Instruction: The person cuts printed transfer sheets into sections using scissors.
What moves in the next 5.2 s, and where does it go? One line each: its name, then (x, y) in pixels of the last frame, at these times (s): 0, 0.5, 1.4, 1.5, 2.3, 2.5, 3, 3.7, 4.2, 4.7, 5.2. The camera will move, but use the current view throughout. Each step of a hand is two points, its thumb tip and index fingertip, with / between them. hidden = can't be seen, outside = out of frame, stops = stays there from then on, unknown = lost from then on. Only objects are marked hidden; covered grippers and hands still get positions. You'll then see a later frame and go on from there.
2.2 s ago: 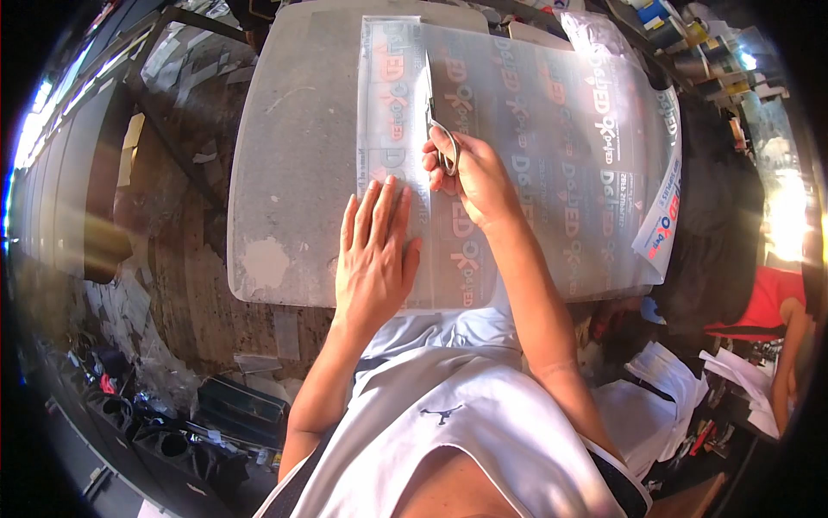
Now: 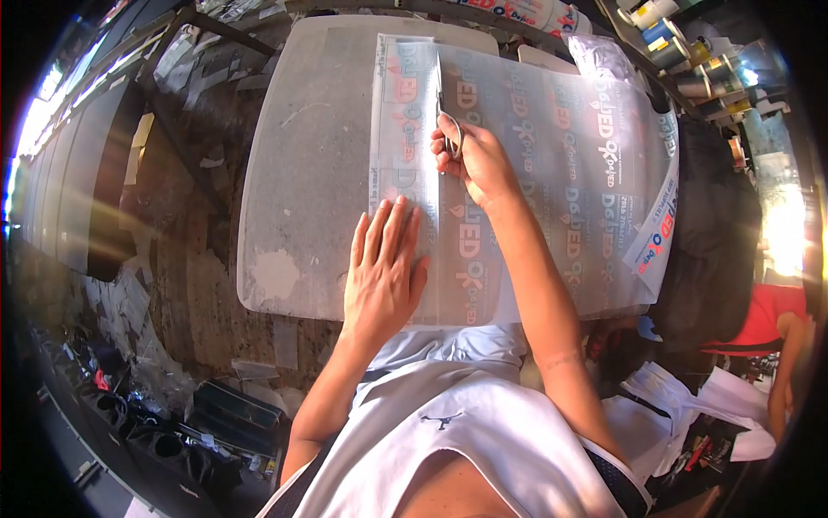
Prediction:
metal scissors: (440, 110) (440, 87) (554, 218) (552, 233) (526, 292) (531, 292) (518, 300) (466, 395) (465, 394) (455, 363) (450, 353)
large translucent printed transfer sheet: (546, 184) (546, 184) (546, 184) (546, 184) (563, 187) (564, 191) (563, 203) (543, 242) (528, 279) stops
right hand: (445, 115)/(437, 138) (444, 91)/(435, 112) (556, 265)/(537, 270) (553, 282)/(536, 287) (531, 331)/(518, 334) (535, 332)/(523, 338) (524, 343)/(515, 345) (471, 432)/(470, 431) (478, 435)/(462, 426) (460, 402)/(447, 402) (450, 396)/(439, 394)

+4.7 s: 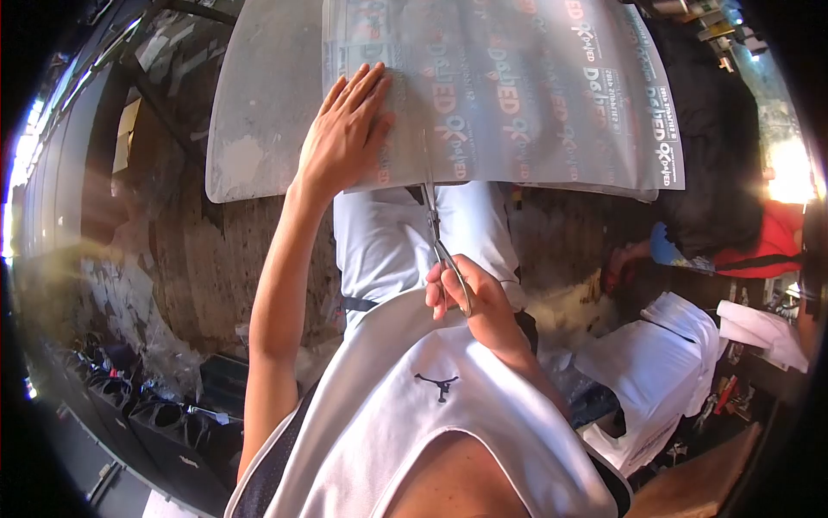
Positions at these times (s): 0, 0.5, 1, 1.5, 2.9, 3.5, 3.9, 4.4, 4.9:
metal scissors: (433, 224) (427, 215) (425, 218) (425, 218) (422, 218) (424, 218) (424, 205) (420, 197) (421, 194)
left hand: (388, 114)/(386, 75) (391, 115)/(388, 73) (400, 122)/(386, 76) (400, 122)/(386, 76) (416, 151)/(388, 76) (398, 121)/(387, 75) stops
right hand: (445, 271)/(433, 284) (432, 268)/(423, 276) (433, 271)/(420, 277) (437, 269)/(422, 276) (430, 267)/(422, 280) (430, 267)/(426, 284) (431, 250)/(426, 268) (428, 238)/(419, 255) (425, 228)/(417, 248)

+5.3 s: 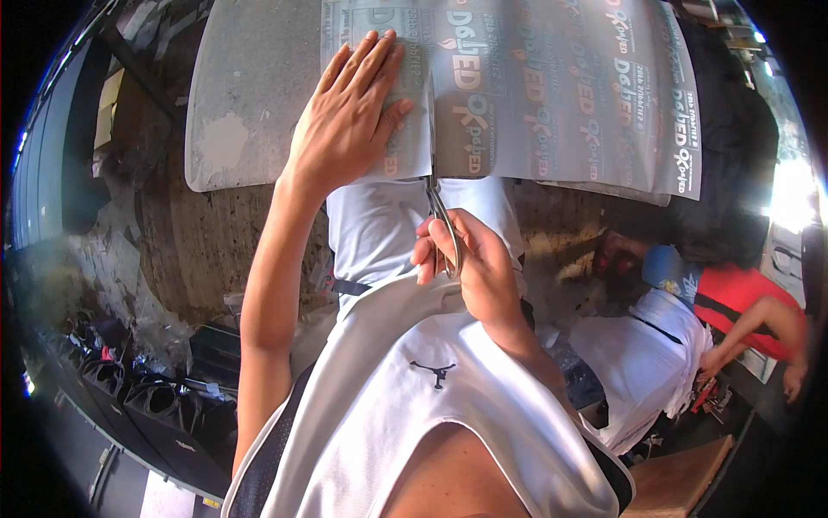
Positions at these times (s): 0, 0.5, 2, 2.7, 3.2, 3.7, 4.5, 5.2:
metal scissors: (433, 178) (432, 162) (429, 127) (426, 113) (424, 104) (422, 95) (419, 77) (416, 62)

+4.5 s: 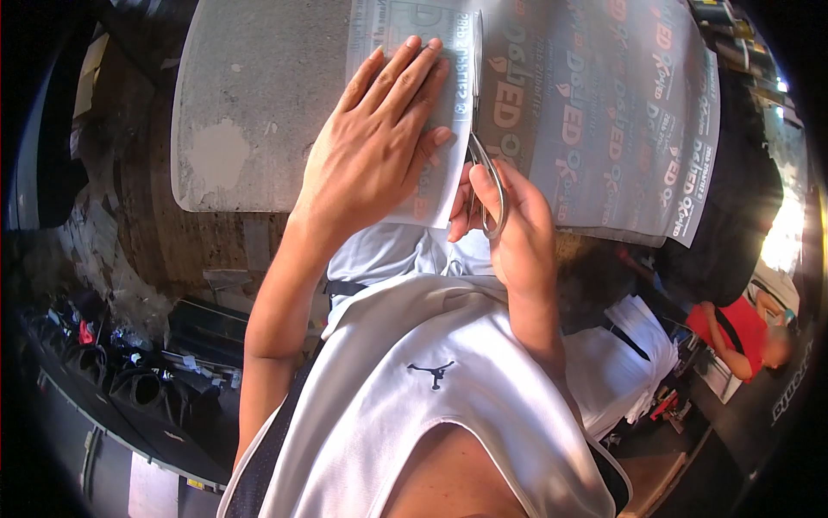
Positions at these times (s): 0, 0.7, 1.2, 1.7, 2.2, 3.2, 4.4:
metal scissors: (474, 119) (473, 100) (474, 88) (474, 73) (477, 49) outside hidden
right hand: (481, 166)/(465, 193) (485, 145)/(461, 166) (487, 131)/(459, 149) (489, 113)/(460, 136) (491, 90)/(461, 110) (496, 29)/(467, 54) unknown

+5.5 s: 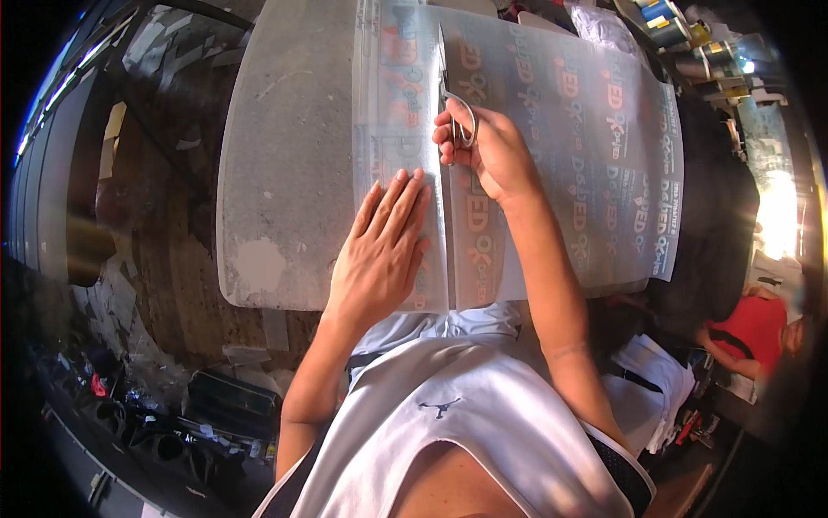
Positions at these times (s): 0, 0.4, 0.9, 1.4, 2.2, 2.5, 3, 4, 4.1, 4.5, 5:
metal scissors: (444, 85) (444, 81) (442, 73) (441, 63) (440, 44) (439, 29) (524, 81) (543, 274) (544, 274) (542, 276) (520, 297)
large translucent printed transfer sheet: (549, 155) (549, 155) (549, 155) (549, 155) (549, 155) (549, 155) (549, 155) (549, 155) (549, 155) (573, 162) (569, 169)
right hand: (456, 101)/(441, 124) (455, 94)/(441, 116) (453, 84)/(440, 108) (452, 73)/(437, 97) (447, 52)/(436, 75) (445, 34)/(434, 55) (544, 117)/(517, 137) (552, 317)/(530, 317) (553, 317)/(530, 316) (550, 319)/(529, 318) (526, 340)/(511, 338)

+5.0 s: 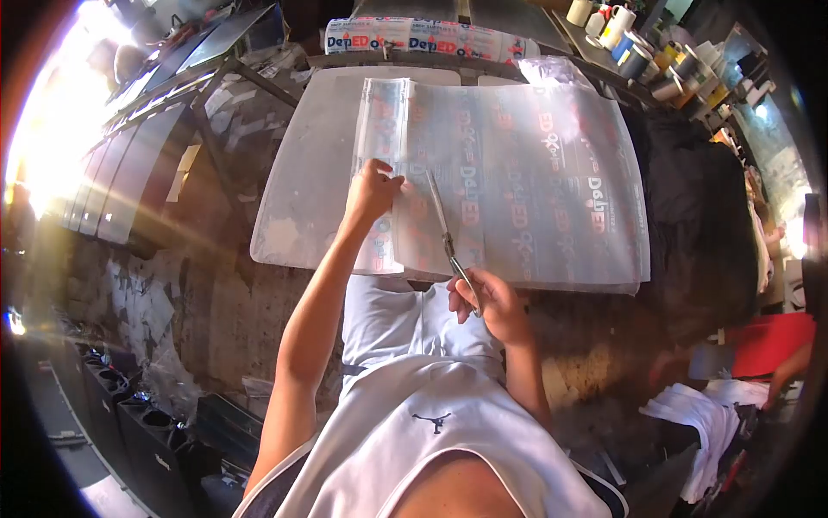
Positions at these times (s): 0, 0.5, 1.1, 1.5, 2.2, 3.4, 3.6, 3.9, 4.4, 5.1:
metal scissors: (449, 245) (429, 300) (441, 320) (426, 349) (419, 343) (406, 309) (407, 311) (406, 311) (405, 292) (404, 281)
large translucent printed transfer sheet: (520, 181) (499, 183) (491, 190) (480, 192) (458, 211) stops
left hand: (400, 177)/(389, 172) (377, 177)/(371, 173) (366, 183)/(360, 175) (398, 220)/(394, 189) (387, 214)/(390, 188) stops
right hand: (459, 283)/(452, 292) (443, 342)/(437, 347) (449, 360)/(442, 365) (434, 387)/(429, 390) (429, 380)/(422, 386) (404, 342)/(400, 352) (404, 344)/(401, 354) (403, 345)/(401, 356) (404, 324)/(403, 339) unknown

